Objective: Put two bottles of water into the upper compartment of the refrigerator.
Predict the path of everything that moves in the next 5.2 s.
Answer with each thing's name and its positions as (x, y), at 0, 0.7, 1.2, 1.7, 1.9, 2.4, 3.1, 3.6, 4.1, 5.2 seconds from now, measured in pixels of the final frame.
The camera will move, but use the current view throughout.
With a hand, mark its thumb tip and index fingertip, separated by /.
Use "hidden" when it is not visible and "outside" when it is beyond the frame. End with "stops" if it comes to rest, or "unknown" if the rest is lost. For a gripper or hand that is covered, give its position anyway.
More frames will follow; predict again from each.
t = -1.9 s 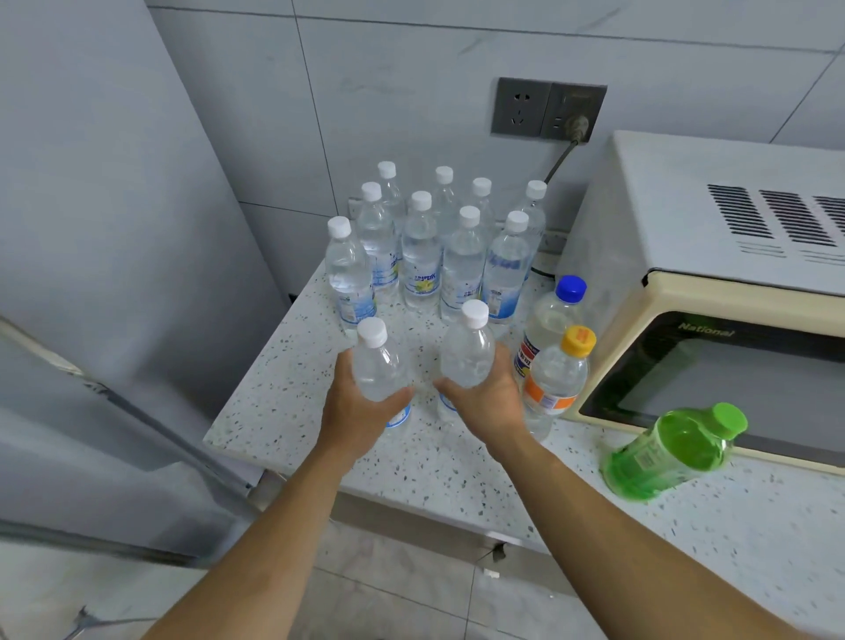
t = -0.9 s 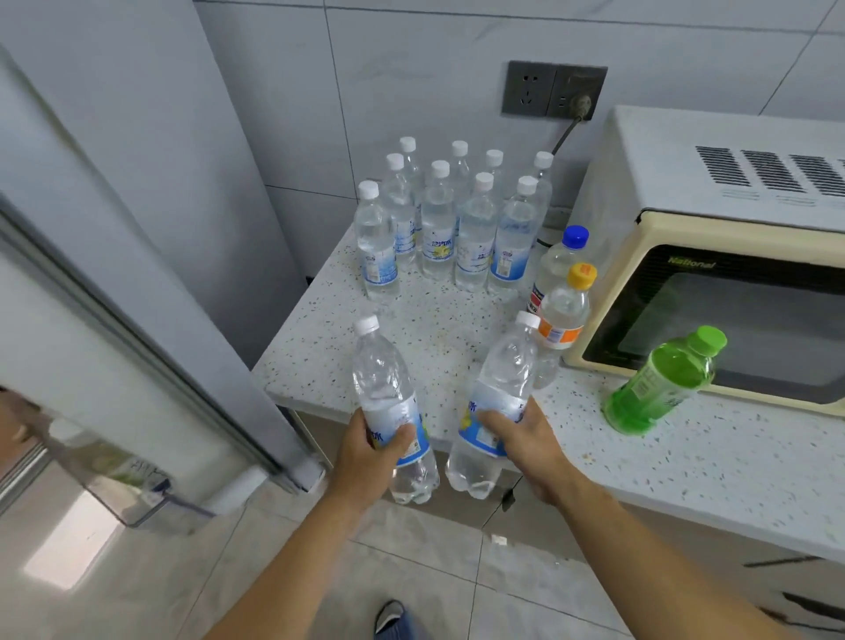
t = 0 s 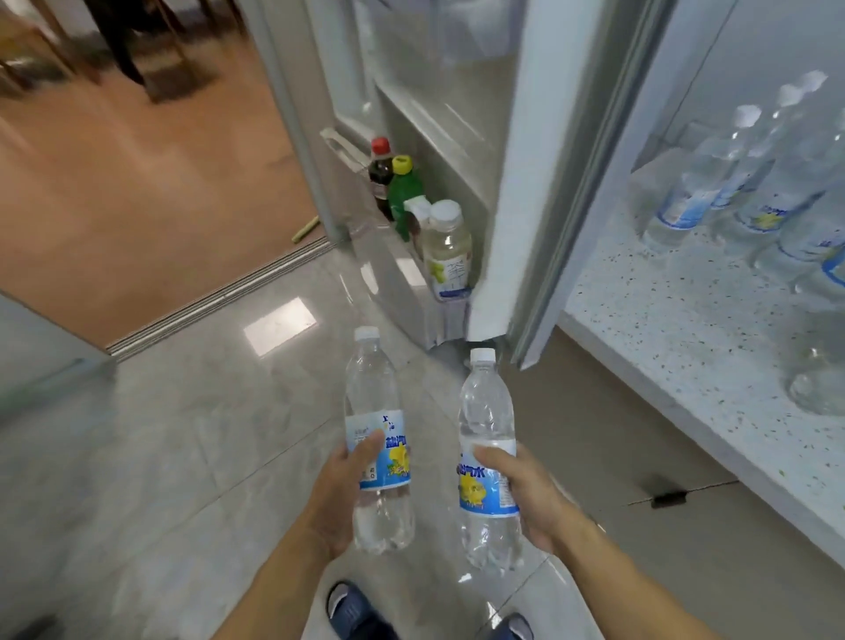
clear water bottle with white cap and blue label: (378, 442) (159, 340) (181, 186) (220, 102) (234, 64) outside outside outside outside outside
clear water bottle with white cap and blue label: (487, 462) (257, 341) (258, 192) (274, 123) (280, 88) (341, 8) outside outside outside outside
left hand: (387, 439)/(397, 443) (155, 332)/(189, 342) (170, 169)/(205, 194) (216, 88)/(243, 114) (233, 52)/(258, 78) outside/(315, 4) outside outside outside outside
right hand: (472, 456)/(467, 446) (237, 334)/(250, 338) (239, 181)/(254, 199) (257, 106)/(285, 130) (271, 76)/(293, 91) outside/(352, 5) outside outside outside outside

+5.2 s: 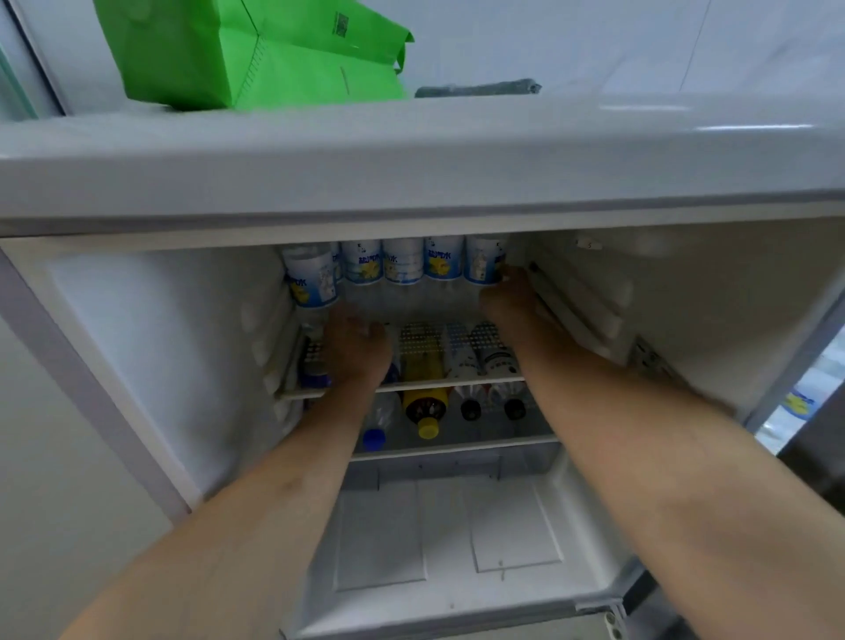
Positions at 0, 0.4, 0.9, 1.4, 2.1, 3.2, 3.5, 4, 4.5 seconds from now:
left hand: (369, 324)/(362, 313) (463, 343)/(456, 325) (669, 536)/(650, 497) outside outside outside outside outside outside
right hand: (477, 291)/(493, 272) (519, 330)/(508, 334) (810, 633)/(805, 606) unknown

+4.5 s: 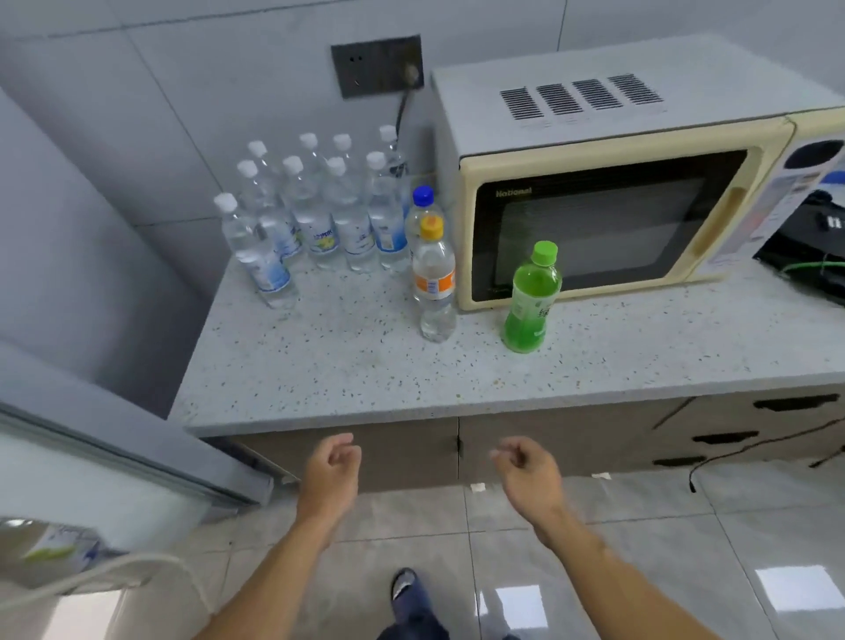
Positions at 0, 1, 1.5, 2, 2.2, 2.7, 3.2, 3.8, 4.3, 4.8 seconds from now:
clear water bottle with white cap and blue label: (259, 255) (265, 253) (270, 264) (275, 306) (276, 310) (283, 322) (282, 363) (305, 517) outside outside
clear water bottle with white cap and blue label: (350, 218) (345, 215) (343, 230) (346, 269) (346, 272) (360, 288) (377, 325) (364, 440) (246, 608) outside
left hand: (354, 448)/(354, 436) (248, 202)/(216, 185) (256, 228)/(249, 215) (258, 256)/(231, 236) (289, 284)/(239, 272) (303, 314)/(265, 311) (310, 355)/(279, 354) (303, 506)/(309, 501) outside outside
right hand: (493, 455)/(495, 449) (334, 177)/(337, 152) (327, 212)/(327, 198) (315, 233)/(327, 226) (314, 274)/(340, 239) (332, 302)/(357, 270) (357, 336)/(361, 316) (352, 447)/(344, 444) outside/(206, 631) outside

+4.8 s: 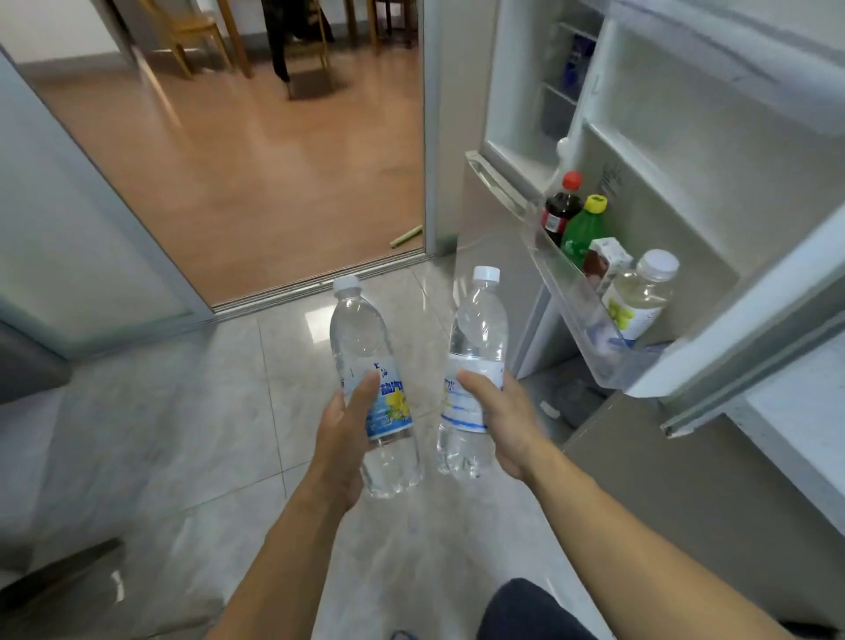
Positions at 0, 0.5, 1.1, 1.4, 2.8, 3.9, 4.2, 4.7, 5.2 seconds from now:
clear water bottle with white cap and blue label: (375, 389) (344, 244) (402, 111) (417, 63) outside outside outside outside outside
clear water bottle with white cap and blue label: (473, 375) (423, 252) (462, 140) (465, 98) outside outside outside outside outside
left hand: (381, 377)/(388, 377) (353, 238)/(362, 254) (413, 120)/(418, 131) (432, 71)/(442, 91) outside outside outside outside (643, 6)/outside
right hand: (457, 380)/(450, 365) (411, 254)/(411, 251) (451, 138)/(457, 147) (456, 96)/(469, 102) outside (633, 8)/(650, 8) (639, 5)/(666, 2) outside (648, 5)/outside

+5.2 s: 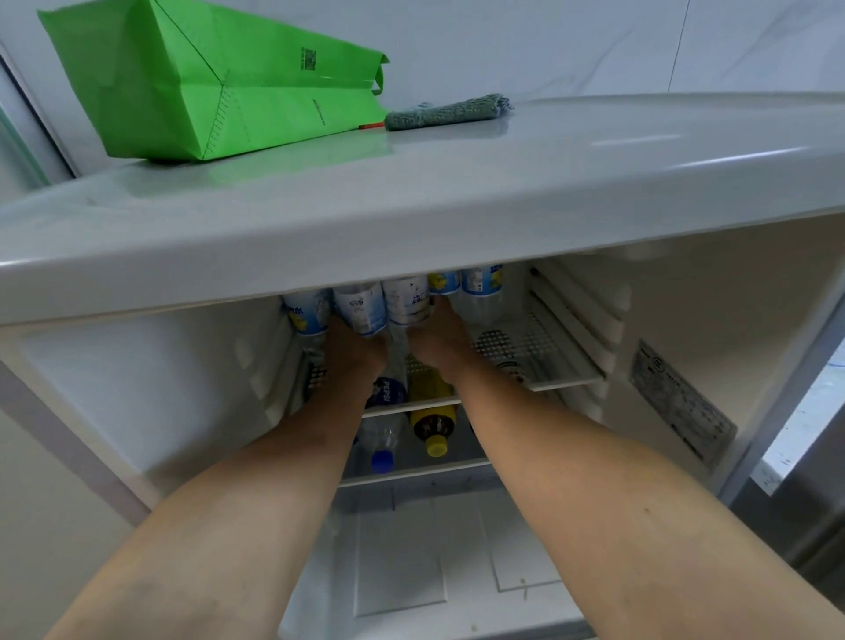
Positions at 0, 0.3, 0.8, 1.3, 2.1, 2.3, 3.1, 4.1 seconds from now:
left hand: (384, 328)/(347, 311) (379, 326)/(352, 321) (351, 347)/(357, 348) (434, 411)/(425, 385) outside outside outside outside
right hand: (405, 327)/(424, 301) (398, 340)/(413, 304) (443, 329)/(436, 318) (536, 433)/(533, 418) unknown

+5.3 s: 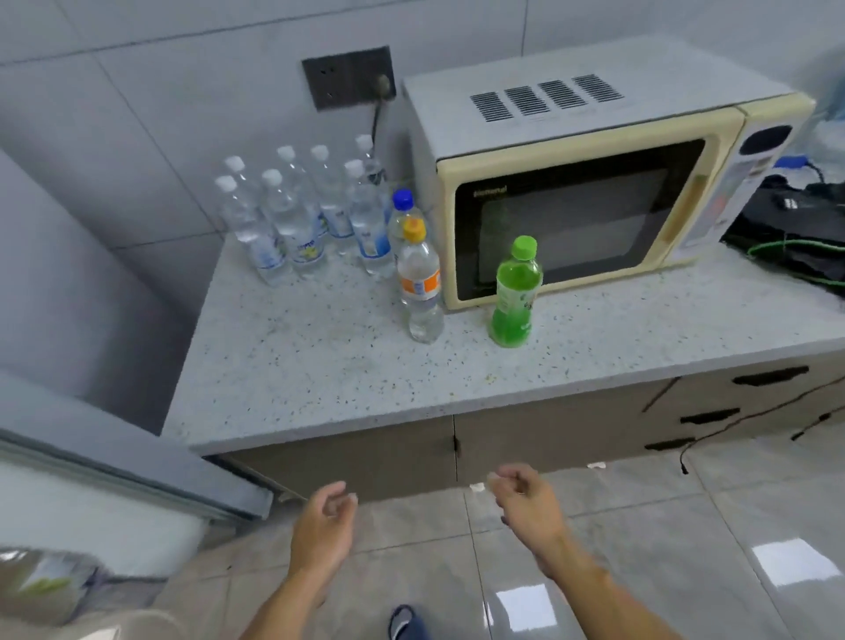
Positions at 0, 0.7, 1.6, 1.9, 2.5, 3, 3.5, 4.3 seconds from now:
clear water bottle with white cap and blue label: (294, 224) (294, 224) (300, 239) (278, 285) (271, 337) (272, 352) (308, 408) (260, 636)
clear water bottle with white cap and blue label: (368, 220) (368, 220) (370, 241) (358, 268) (352, 317) (366, 324) (418, 382) (367, 526)
left hand: (351, 496)/(345, 486) (268, 240)/(257, 232) (295, 218)/(289, 207) (261, 253)/(251, 233) (290, 316)/(237, 303) (298, 349)/(271, 343) (288, 384)/(305, 386) outside/(259, 613)
right hand: (491, 482)/(494, 479) (303, 192)/(308, 180) (347, 198)/(348, 187) (325, 226)/(334, 212) (313, 314)/(340, 278) (331, 331)/(346, 309) (379, 371)/(385, 368) (328, 559)/(328, 539)

